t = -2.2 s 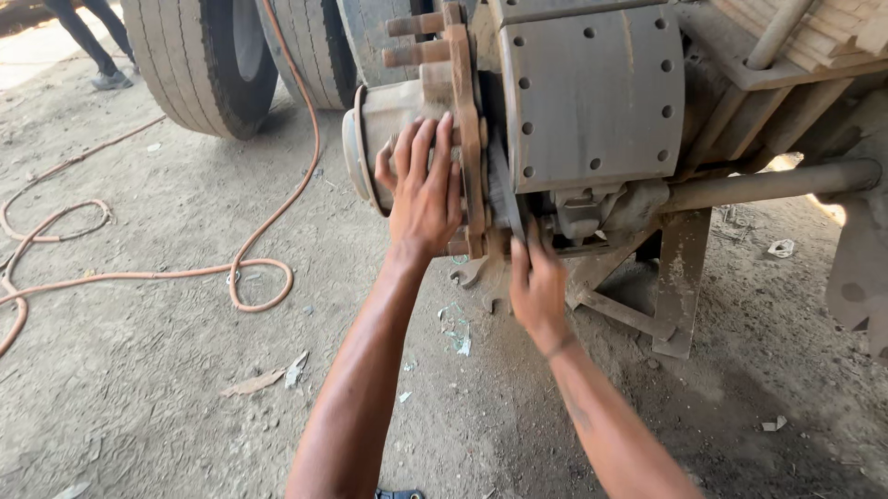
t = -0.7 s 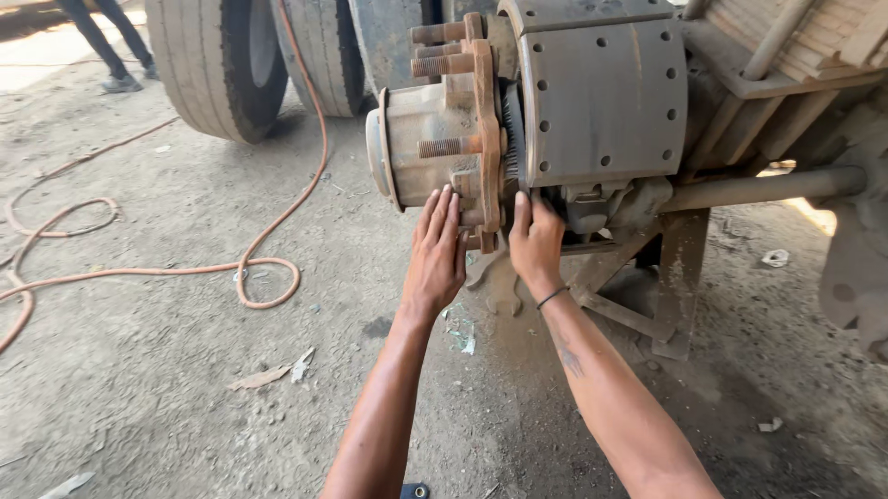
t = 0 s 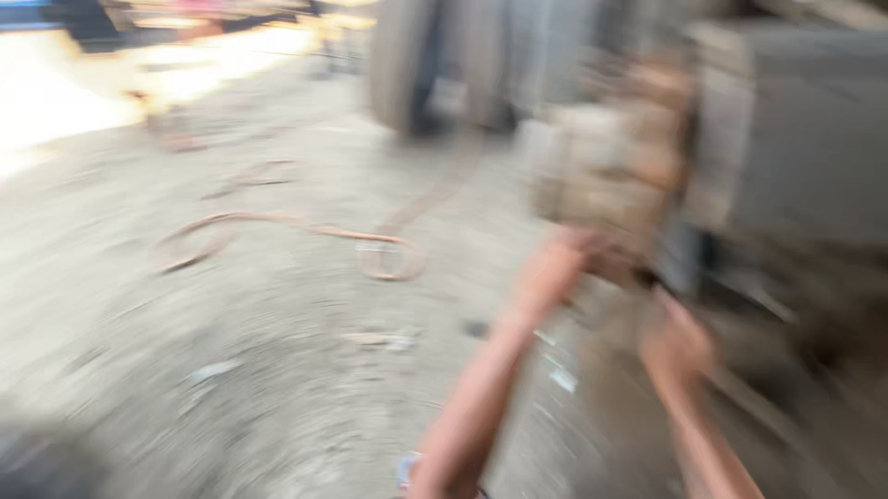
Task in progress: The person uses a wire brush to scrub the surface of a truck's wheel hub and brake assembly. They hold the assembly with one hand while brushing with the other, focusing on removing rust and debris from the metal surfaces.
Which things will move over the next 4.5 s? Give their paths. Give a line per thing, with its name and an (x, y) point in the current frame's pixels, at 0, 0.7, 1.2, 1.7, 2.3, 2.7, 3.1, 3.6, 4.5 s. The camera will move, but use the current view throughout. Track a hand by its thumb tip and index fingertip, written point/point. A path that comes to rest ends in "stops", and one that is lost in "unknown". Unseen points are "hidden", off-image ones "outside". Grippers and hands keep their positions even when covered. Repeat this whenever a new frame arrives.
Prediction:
wire brush: (676, 266) (698, 281) (726, 265) (684, 290) (681, 249) (679, 230) (679, 224) (678, 264) (686, 222)
left hand: (583, 262)/(618, 231) (622, 261)/(639, 235) (611, 285)/(642, 264) (604, 250)/(619, 229) (607, 251)/(620, 230) (603, 250)/(615, 229) (603, 249)/(615, 228) (602, 252)/(615, 231) (605, 256)/(618, 235)
right hand: (658, 277)/(658, 264) (690, 315)/(684, 339) (711, 296)/(710, 306) (677, 341)/(700, 323) (673, 315)/(699, 289) (663, 301)/(687, 277) (664, 293)/(688, 268) (666, 311)/(688, 283) (672, 282)/(694, 259)

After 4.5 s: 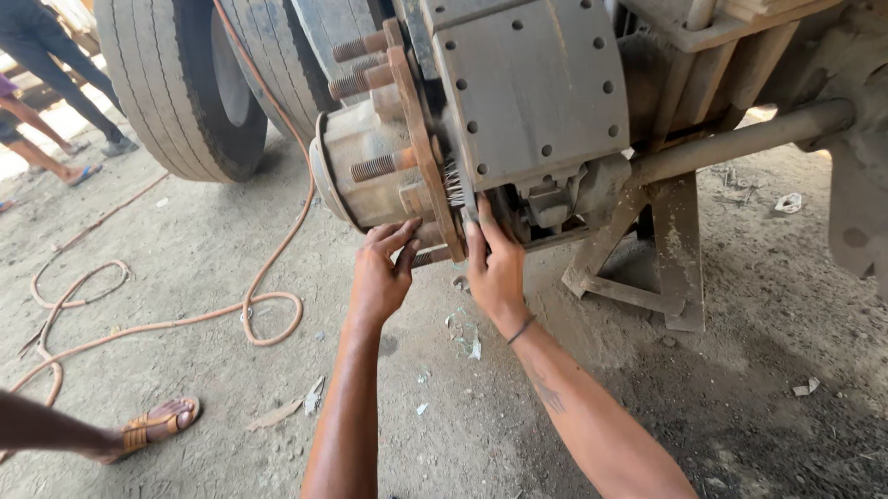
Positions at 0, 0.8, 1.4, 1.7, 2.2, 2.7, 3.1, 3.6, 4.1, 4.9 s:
wire brush: (463, 183) (453, 195) (453, 208) (444, 190) (488, 244) (473, 224) (470, 230) (459, 203) (457, 200) (475, 201)
left hand: (416, 242)/(417, 218) (413, 242)/(415, 220) (411, 242)/(413, 220) (409, 240)/(410, 217) (402, 264)/(417, 223) (416, 242)/(416, 220) stops
right hand: (477, 239)/(485, 212) (467, 265)/(479, 231) (457, 263)/(470, 228) (449, 244)/(462, 210) (492, 300)/(496, 294) (475, 270)/(480, 238) (467, 277)/(480, 243) (476, 275)/(483, 241) (472, 268)/(479, 235) (484, 259)/(488, 226)

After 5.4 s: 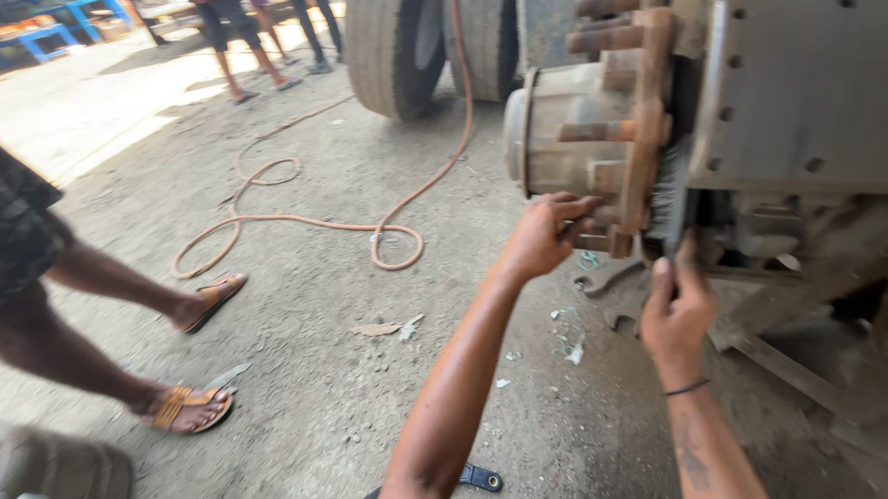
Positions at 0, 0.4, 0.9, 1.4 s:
wire brush: (673, 198) (663, 178) (661, 233) (666, 243)
left hand: (589, 222)/(598, 198) (583, 209)/(593, 185) (577, 176)/(581, 172) (627, 55)/(599, 23)
right hand: (666, 264)/(686, 236) (665, 230)/(685, 197) (650, 289)/(667, 257) (657, 297)/(673, 268)

